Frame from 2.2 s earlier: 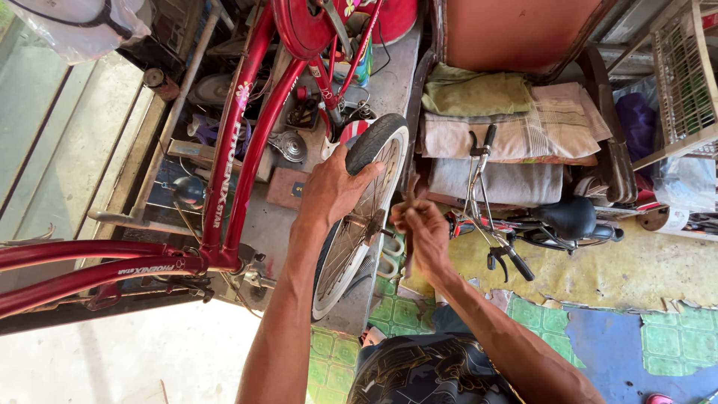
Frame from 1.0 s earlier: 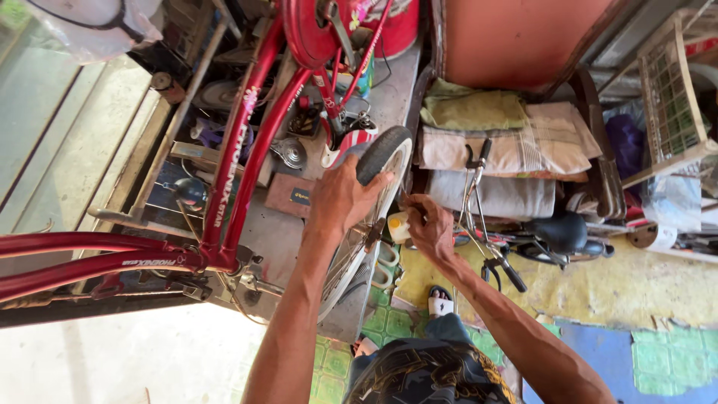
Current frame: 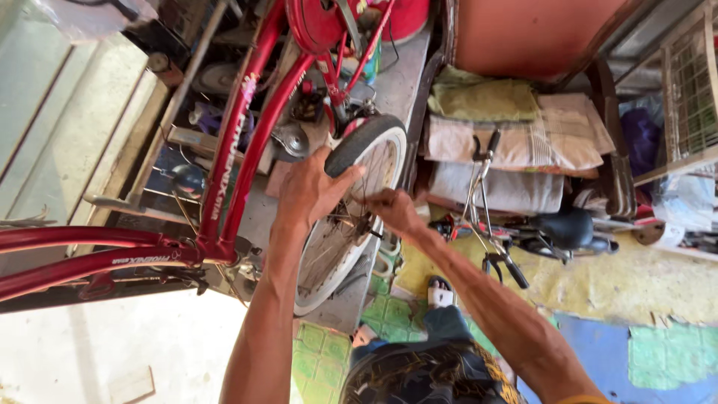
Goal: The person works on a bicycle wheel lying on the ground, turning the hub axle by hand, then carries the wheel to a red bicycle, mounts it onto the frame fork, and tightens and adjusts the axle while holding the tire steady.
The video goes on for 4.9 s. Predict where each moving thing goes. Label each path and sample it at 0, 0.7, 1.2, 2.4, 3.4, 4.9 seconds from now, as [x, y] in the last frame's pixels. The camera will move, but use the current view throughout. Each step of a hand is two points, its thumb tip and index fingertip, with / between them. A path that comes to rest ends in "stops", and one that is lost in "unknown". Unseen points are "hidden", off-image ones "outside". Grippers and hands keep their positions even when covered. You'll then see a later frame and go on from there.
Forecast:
small bicycle wheel with white rim and black tire: [348, 215] [353, 215] [352, 214] [380, 227] [342, 199] [326, 204]
brown strip of sandpaper: [366, 208] [391, 215] [378, 217] hidden hidden [331, 197]
left hand: [362, 169]/[337, 162] [374, 167]/[348, 157] [375, 166]/[348, 147] [378, 230]/[390, 199] [312, 174]/[343, 164] [331, 161]/[305, 156]
right hand: [369, 206]/[360, 199] [390, 210]/[374, 201] [385, 226]/[366, 210] [461, 202]/[469, 166] [313, 292]/[341, 288] [330, 197]/[332, 182]

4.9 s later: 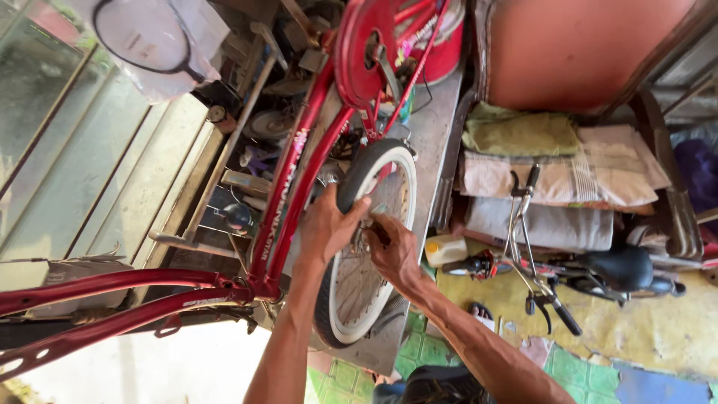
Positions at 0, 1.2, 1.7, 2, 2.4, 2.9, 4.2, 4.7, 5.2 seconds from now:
brown strip of sandpaper: [368, 233] [370, 237] [367, 244] [357, 242] [359, 245] [348, 241] [357, 242] [359, 257] [362, 241]
left hand: [369, 200]/[343, 194] [378, 199]/[342, 186] [370, 200]/[344, 192] [362, 198]/[340, 197] [353, 196]/[330, 200] [357, 196]/[332, 198] [361, 195]/[336, 196] [368, 194]/[340, 198] [373, 190]/[343, 187]
right hand: [366, 234]/[369, 219] [367, 231]/[367, 227] [361, 237]/[359, 229] [358, 234]/[353, 227] [357, 239]/[352, 230] [360, 236]/[353, 231] [358, 238]/[354, 229] [361, 235]/[360, 230] [363, 240]/[367, 234]

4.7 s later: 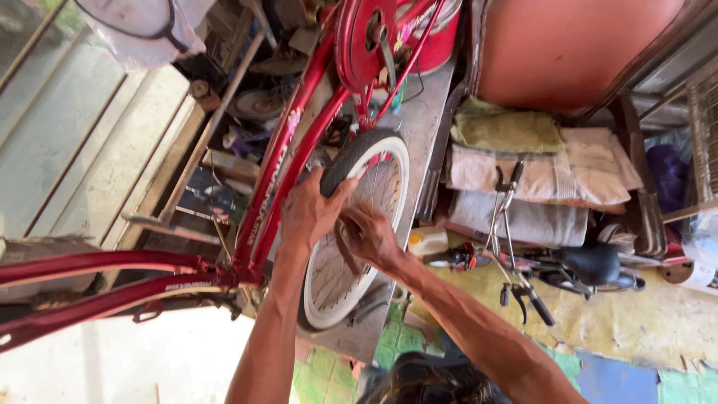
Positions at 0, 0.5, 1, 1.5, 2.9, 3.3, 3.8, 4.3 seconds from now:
brown strip of sandpaper: [344, 245] [349, 229] [356, 226] [349, 229] [348, 239] [367, 225] [351, 222] [342, 223]
left hand: [357, 182]/[328, 184] [362, 177]/[331, 173] [370, 176]/[342, 174] [368, 174]/[337, 174] [367, 177]/[338, 176] [371, 173]/[339, 164] [370, 170]/[338, 164] [357, 173]/[330, 179]
right hand: [348, 223]/[346, 217] [349, 228]/[354, 223] [362, 217]/[359, 214] [355, 223]/[357, 218] [358, 219]/[354, 212] [360, 220]/[364, 214] [352, 217]/[356, 210] [352, 215]/[347, 212]

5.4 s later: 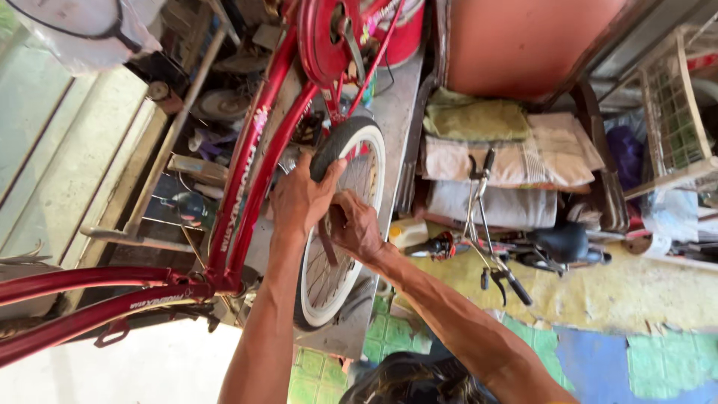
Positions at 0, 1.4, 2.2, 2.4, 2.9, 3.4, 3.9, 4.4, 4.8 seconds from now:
brown strip of sandpaper: [326, 236] [322, 227] [326, 224] [331, 222] [325, 234] [332, 225] [324, 232] [355, 229] [350, 248]
left hand: [342, 164]/[317, 164] [338, 166]/[312, 171] [341, 166]/[313, 167] [344, 166]/[318, 163] [342, 169]/[314, 173] [343, 169]/[312, 172] [336, 167]/[310, 174] [338, 171]/[311, 180] [324, 169]/[299, 175]
right hand: [334, 210]/[337, 205] [323, 217]/[326, 214] [330, 212]/[331, 205] [330, 215]/[339, 211] [331, 217]/[332, 208] [329, 216]/[332, 212] [328, 215]/[330, 210] [374, 237]/[369, 228] [356, 244]/[348, 236]

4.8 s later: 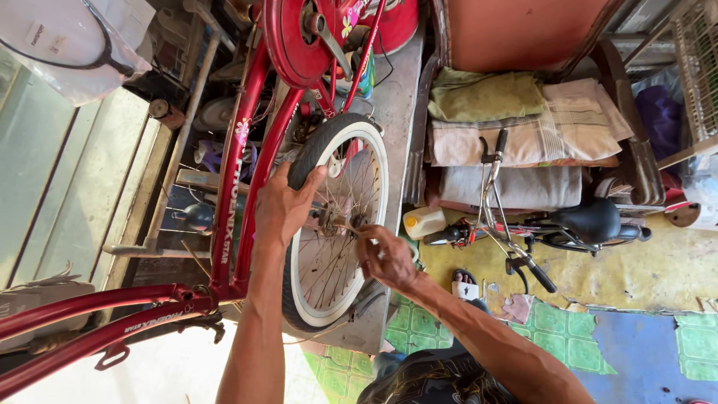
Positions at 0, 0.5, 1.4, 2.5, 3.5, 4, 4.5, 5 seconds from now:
brown strip of sandpaper: [361, 245] [330, 256] [326, 262] [330, 237] [318, 243] [323, 236] [353, 250] [329, 266]
left hand: [324, 169]/[302, 177] [333, 169]/[311, 175] [333, 169]/[310, 177] [341, 171]/[317, 179] [332, 173]/[308, 182] [333, 172]/[310, 180] [341, 168]/[315, 177] [340, 169]/[317, 176]
right hand: [367, 240]/[358, 232] [330, 246]/[325, 239] [329, 247]/[322, 238] [327, 232]/[318, 226] [320, 240]/[321, 232] [320, 237]/[321, 230] [355, 249]/[351, 240] [330, 277]/[324, 261]

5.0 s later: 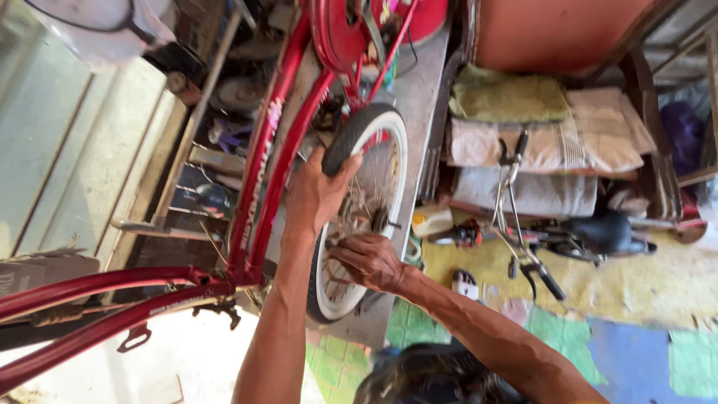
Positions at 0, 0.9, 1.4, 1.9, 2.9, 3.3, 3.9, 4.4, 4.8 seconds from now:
brown strip of sandpaper: [338, 257] [346, 228] [341, 260] [337, 260] [343, 264] [370, 249] [343, 256] [328, 259] [345, 256]
left hand: [360, 160]/[334, 165] [358, 158]/[330, 166] [367, 157]/[338, 157] [368, 159]/[342, 158] [378, 155]/[349, 157] [374, 154]/[344, 156] [379, 156]/[354, 156] [354, 155]/[324, 162] [362, 158]/[334, 159]
right hand: [338, 269]/[333, 252] [348, 250]/[338, 244] [347, 256]/[339, 251] [347, 257]/[333, 251] [345, 248]/[341, 237] [369, 248]/[363, 239] [338, 253]/[336, 240] [327, 254]/[324, 242] [346, 247]/[344, 237]

